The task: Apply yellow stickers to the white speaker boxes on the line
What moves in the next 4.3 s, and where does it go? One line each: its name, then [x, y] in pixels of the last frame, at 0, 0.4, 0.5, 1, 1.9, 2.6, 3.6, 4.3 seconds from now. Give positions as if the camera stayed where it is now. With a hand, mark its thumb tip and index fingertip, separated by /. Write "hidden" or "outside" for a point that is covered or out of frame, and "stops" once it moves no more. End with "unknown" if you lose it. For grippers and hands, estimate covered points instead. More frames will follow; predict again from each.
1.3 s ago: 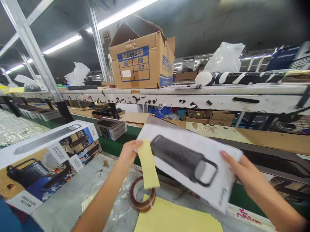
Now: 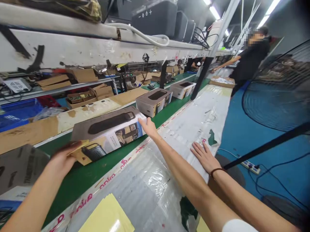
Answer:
white speaker box: [109, 134] [141, 163] [145, 165] [143, 172] stops
yellow sticker strip: [80, 151] [117, 216] [128, 230] hidden outside outside outside outside
left hand: [86, 139]/[82, 139] [125, 212]/[125, 215] [135, 226]/[136, 231] unknown

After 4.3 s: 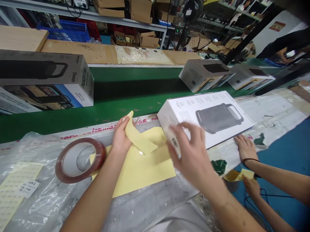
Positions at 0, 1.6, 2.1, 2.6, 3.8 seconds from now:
yellow sticker strip: [139, 137] hidden hidden [124, 137] [136, 141]
right hand: [171, 144]/[168, 134] [259, 151]/[263, 153] [241, 133]/[232, 126] [232, 114]/[228, 117] [162, 181]/[154, 182]

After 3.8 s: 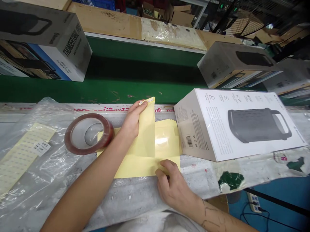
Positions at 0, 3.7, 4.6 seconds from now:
yellow sticker strip: [146, 128] [141, 120] [148, 127]

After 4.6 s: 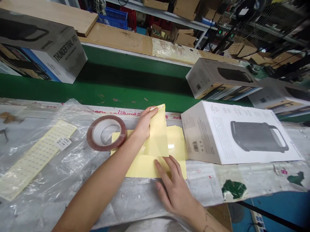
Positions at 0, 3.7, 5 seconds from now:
white speaker box: [237, 133] [237, 133] [271, 135]
left hand: [160, 108]/[156, 109] [168, 109]/[157, 108] unknown
right hand: [160, 181]/[155, 163] [296, 172]/[295, 165] [245, 164]/[221, 168]

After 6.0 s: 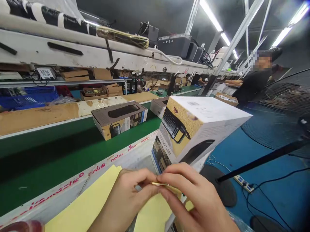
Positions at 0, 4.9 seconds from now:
white speaker box: [160, 106] [168, 145]
yellow sticker strip: [155, 208] [162, 167]
left hand: [162, 182]/[163, 191] [166, 178]/[160, 174]

